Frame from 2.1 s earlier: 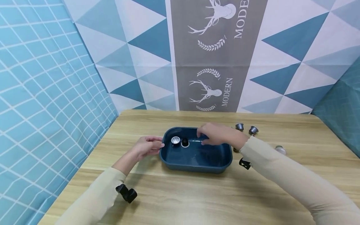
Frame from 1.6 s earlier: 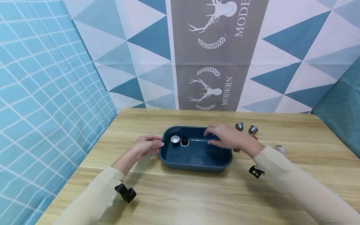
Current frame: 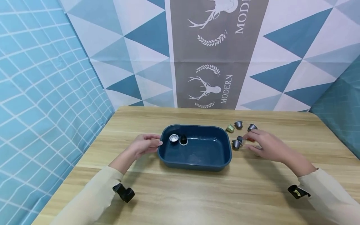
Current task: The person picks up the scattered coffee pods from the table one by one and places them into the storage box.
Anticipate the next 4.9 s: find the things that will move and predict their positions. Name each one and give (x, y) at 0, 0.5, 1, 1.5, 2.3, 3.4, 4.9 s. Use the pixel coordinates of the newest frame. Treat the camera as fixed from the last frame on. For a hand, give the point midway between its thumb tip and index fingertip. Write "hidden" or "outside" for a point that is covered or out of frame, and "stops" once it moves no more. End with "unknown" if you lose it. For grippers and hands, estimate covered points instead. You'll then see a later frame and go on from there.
blue coffee pod: hidden (260, 150) (259, 152) (258, 151) (253, 148) (246, 139) (229, 131)
right hand: (243, 144) (252, 152) (255, 156) (254, 155) (249, 151) (243, 143) (224, 136)

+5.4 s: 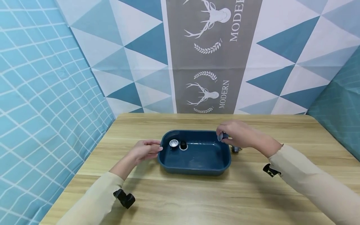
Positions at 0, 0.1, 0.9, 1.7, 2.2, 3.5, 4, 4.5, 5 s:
blue coffee pod: (222, 136) (222, 137) (207, 138) (195, 141) (192, 144) (191, 147) stops
right hand: (218, 140) (217, 141) (203, 140) (193, 141) (190, 145) (191, 147) (197, 144) (208, 140) (220, 138)

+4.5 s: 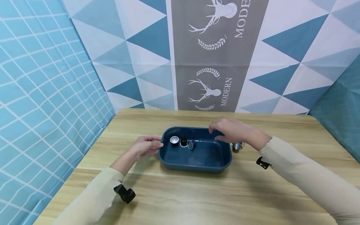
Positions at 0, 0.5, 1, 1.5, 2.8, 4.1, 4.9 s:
right hand: (210, 138) (222, 136) (229, 141) (231, 146) (233, 154) (233, 149) (232, 142)

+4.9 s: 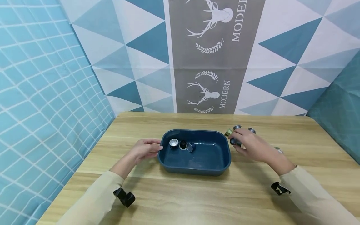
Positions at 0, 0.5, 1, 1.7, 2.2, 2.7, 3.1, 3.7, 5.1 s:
dark gray metallic coffee pod: (234, 141) (231, 140) (224, 139) (216, 138) (211, 137) (204, 139) (198, 141) (196, 145) (194, 142)
right hand: (230, 143) (226, 142) (219, 141) (211, 141) (207, 141) (201, 144) (197, 147) (194, 151) (191, 147)

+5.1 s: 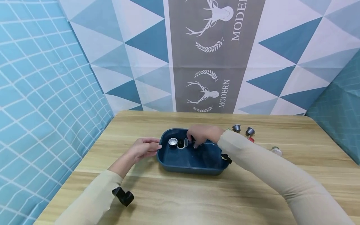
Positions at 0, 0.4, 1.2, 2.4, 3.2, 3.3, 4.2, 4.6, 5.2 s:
coffee pod with silver foil lid: (276, 151) (276, 151) (276, 151) (276, 151) (276, 151) (276, 151) (275, 150) (268, 149) (257, 148)
right hand: (190, 146) (193, 142) (216, 136) (244, 141) (265, 146) (267, 147) (271, 151) (266, 150) (255, 149)

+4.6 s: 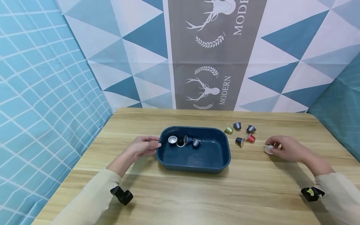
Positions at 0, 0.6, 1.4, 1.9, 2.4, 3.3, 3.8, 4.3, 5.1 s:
coffee pod with silver foil lid: (269, 149) (260, 147) (250, 144) (244, 142) (236, 139) (222, 139) (218, 141) (211, 141) (193, 143)
right hand: (267, 149) (256, 148) (246, 144) (239, 142) (230, 139) (218, 139) (214, 141) (208, 140) (190, 143)

